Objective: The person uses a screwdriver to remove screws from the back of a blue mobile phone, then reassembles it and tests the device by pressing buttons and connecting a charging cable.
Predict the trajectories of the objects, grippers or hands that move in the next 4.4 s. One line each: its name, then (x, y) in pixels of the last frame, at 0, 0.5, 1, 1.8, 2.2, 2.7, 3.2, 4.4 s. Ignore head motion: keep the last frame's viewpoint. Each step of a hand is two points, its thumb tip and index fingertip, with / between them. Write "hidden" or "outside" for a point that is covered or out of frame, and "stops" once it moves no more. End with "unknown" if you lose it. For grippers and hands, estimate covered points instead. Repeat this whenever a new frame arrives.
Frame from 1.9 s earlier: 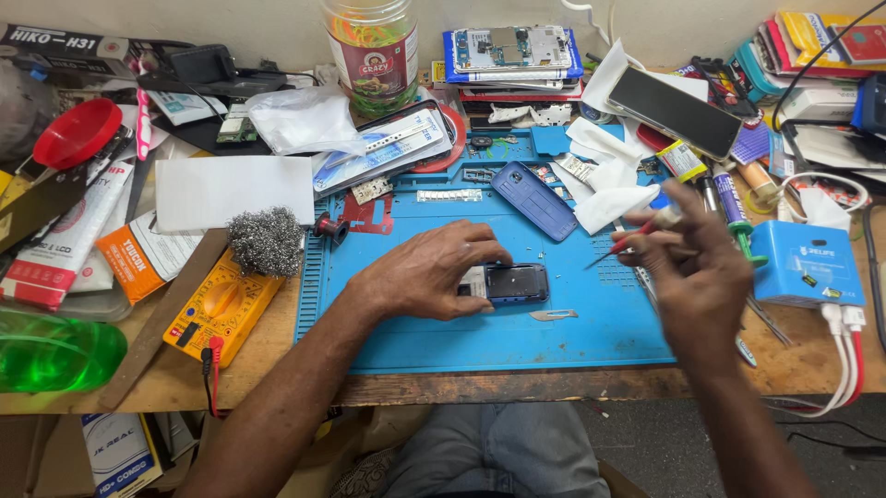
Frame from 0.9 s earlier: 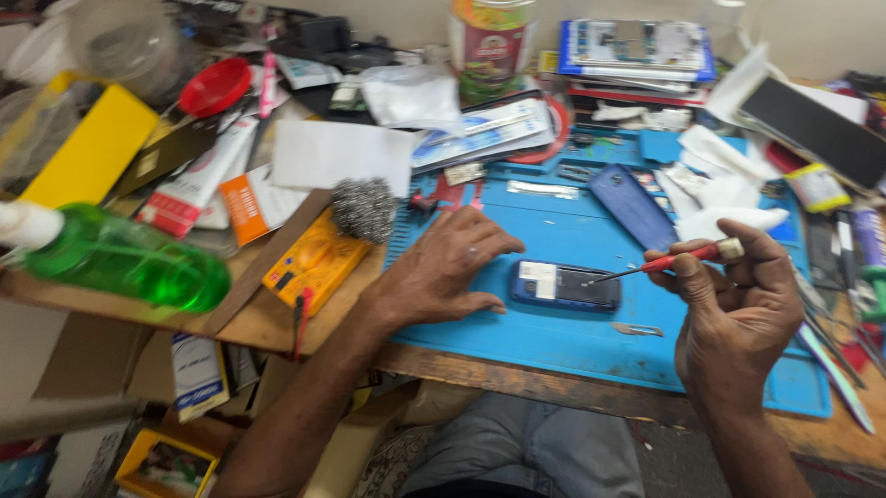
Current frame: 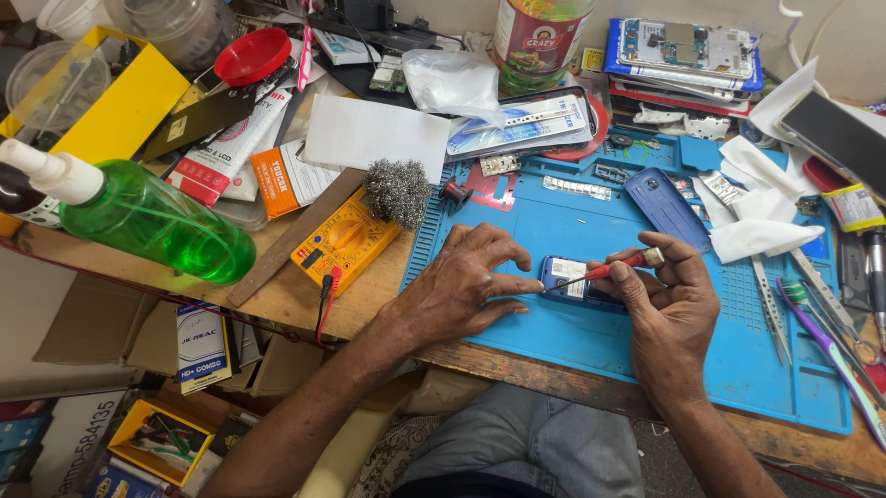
red-handled screwdriver: (609, 270) (614, 284) (606, 288) (595, 293) (556, 273) (561, 272) hidden (630, 269)
left hand: (522, 318)/(541, 294) (523, 308)/(546, 272) (521, 309)/(549, 260) (535, 304)/(556, 264) (535, 302)/(555, 262) (532, 302)/(549, 266) (537, 302)/(554, 260) (549, 303)/(564, 260)
right hand: (620, 267)/(639, 240) (621, 288)/(650, 255) (604, 297)/(627, 263) (590, 302)/(612, 263) (551, 285)/(549, 242) (546, 287)/(536, 240) (559, 280)/(557, 244) (625, 268)/(641, 231)

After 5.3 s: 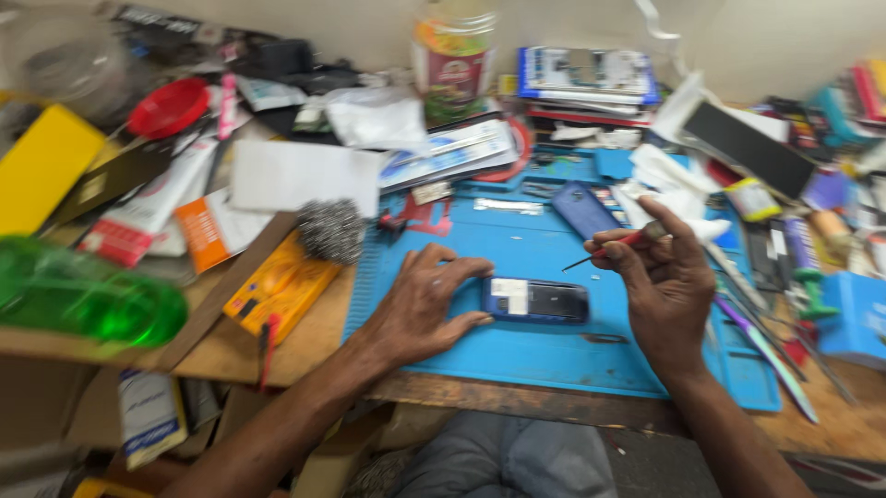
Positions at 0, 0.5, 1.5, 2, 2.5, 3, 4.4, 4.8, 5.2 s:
red-handled screwdriver: (617, 245) (535, 246) (535, 249) (536, 250) (535, 252) (536, 254) (495, 263) (484, 259) (487, 253)
right hand: (609, 244)/(637, 197) (537, 244)/(552, 205) (537, 243)/(553, 211) (539, 243)/(556, 217) (538, 246)/(555, 221) (537, 250)/(555, 227) (495, 255)/(488, 214) (486, 265)/(467, 222) (490, 263)/(475, 222)

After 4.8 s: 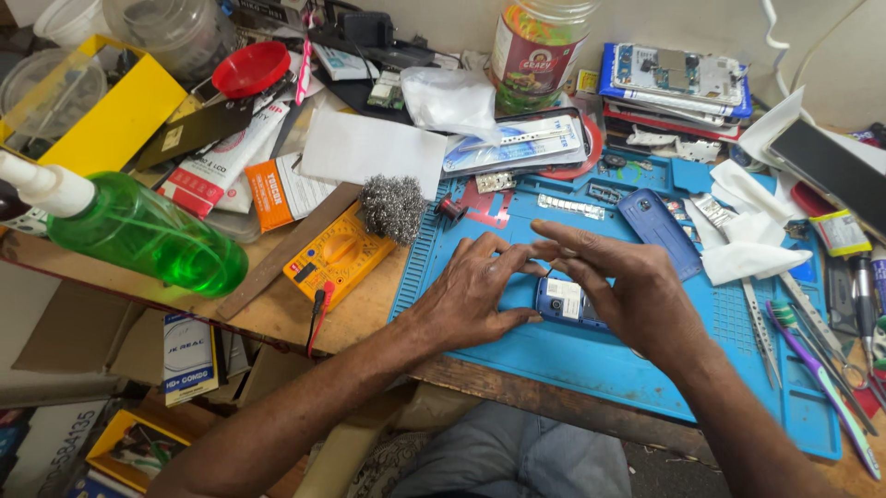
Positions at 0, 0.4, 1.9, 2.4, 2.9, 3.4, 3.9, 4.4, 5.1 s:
red-handled screwdriver: (556, 257) (557, 251) (768, 249) (724, 282) (720, 281) (735, 306) (729, 307) (718, 302) (722, 299)
blue mobile phone with open back: (580, 304) (581, 305) (599, 308) (599, 308) (599, 308) (600, 309) (600, 308) (599, 308) (611, 311)
left hand: (532, 322)/(543, 251) (533, 324)/(545, 251) (543, 328)/(552, 259) (545, 323)/(553, 256) (557, 334)/(570, 267) (576, 333)/(593, 287) (576, 333)/(592, 290) (575, 333)/(591, 289) (619, 352)/(651, 289)
right hand: (557, 263)/(546, 217) (558, 262)/(551, 218) (754, 255)/(810, 209) (714, 286)/(757, 244) (720, 275)/(770, 230) (718, 308)/(784, 271) (711, 311)/(764, 273) (698, 307)/(748, 267) (702, 302)/(756, 264)

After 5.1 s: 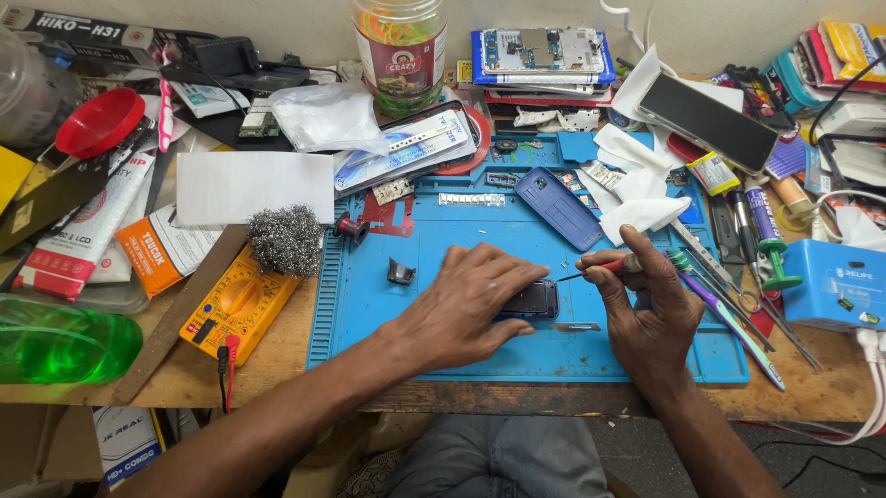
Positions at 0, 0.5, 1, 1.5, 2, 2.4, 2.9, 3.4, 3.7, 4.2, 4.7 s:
red-handled screwdriver: (604, 267) (602, 271) (603, 272) (602, 272) (591, 271) (574, 260) (582, 259) (580, 263) (583, 258) (582, 259) (589, 260)
left hand: (528, 339)/(544, 271) (547, 328)/(572, 251) (543, 325)/(562, 250) (542, 325)/(558, 247) (541, 324)/(556, 248) (534, 330)/(551, 247) (534, 326)/(549, 252) (534, 324)/(548, 251) (535, 322)/(547, 253) (533, 321)/(544, 254) (534, 329)/(550, 254)
right hand: (590, 274)/(622, 229) (589, 277)/(620, 231) (590, 280)/(620, 236) (587, 280)/(617, 236) (580, 280)/(603, 235) (568, 263)/(565, 218) (573, 264)/(570, 228) (572, 264)/(572, 225) (579, 260)/(582, 217) (576, 264)/(580, 228) (588, 259)/(602, 225)

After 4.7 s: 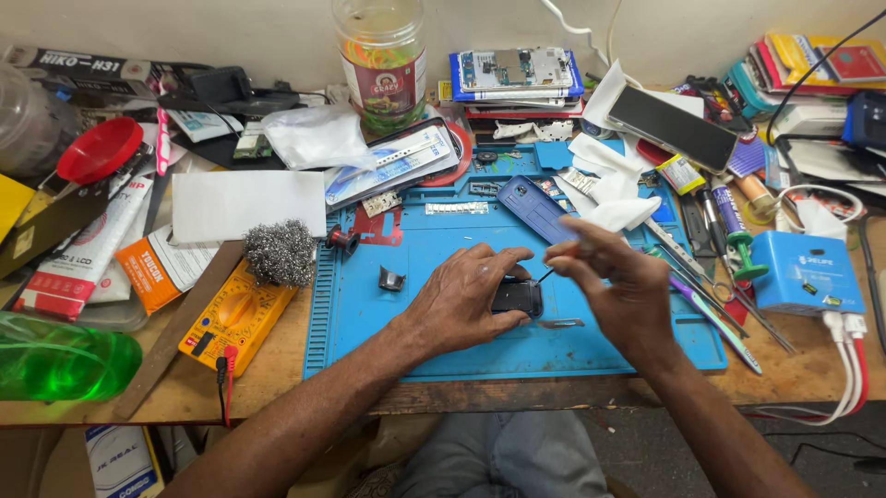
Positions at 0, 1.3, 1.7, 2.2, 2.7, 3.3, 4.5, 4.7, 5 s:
red-handled screwdriver: (566, 256) (594, 278) (592, 277) (567, 284) (564, 278) (550, 287) (555, 284) (570, 280) (570, 278)
left hand: (520, 325)/(531, 253) (501, 322)/(512, 273) stops
right hand: (565, 255)/(576, 223) (590, 278)/(619, 234) (584, 281)/(609, 236) (563, 292)/(571, 248) (555, 279)/(561, 246) (552, 296)/(554, 259) (553, 296)/(551, 260) (561, 286)/(570, 250) (562, 286)/(577, 242)

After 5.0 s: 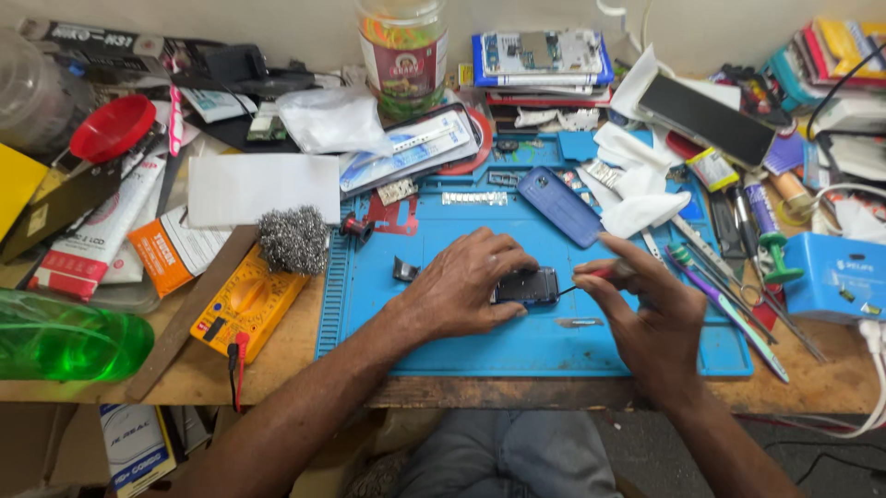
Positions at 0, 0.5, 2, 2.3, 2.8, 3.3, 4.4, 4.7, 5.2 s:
red-handled screwdriver: (595, 277) (648, 208) (646, 156) (672, 129) (687, 134) (640, 157) (522, 151) (516, 157) (577, 228)
blue mobile phone with open back: (514, 286) (508, 300) (496, 300) stops
folded white tissue: (641, 213) (632, 202) (626, 160) (643, 156) (654, 170) (651, 163) stops
clear strip of small metal connectors: (475, 198) (475, 198) (475, 198) (475, 198) (475, 198) (476, 186) (439, 207) stops
left hand: (518, 316)/(533, 268) (502, 325)/(522, 281) (509, 228)/(497, 185) (515, 229)/(504, 184) (419, 159)/(421, 131) (438, 193)/(449, 187) (384, 152)/(398, 130) (396, 162)/(407, 135) (478, 325)/(484, 265)
right hand: (586, 284)/(606, 239) (617, 225)/(617, 190) (628, 193)/(638, 170) (659, 161)/(666, 152) (655, 183)/(667, 148) (617, 179)/(623, 148) (522, 157)/(537, 115) (516, 160)/(531, 116) (574, 234)/(605, 181)

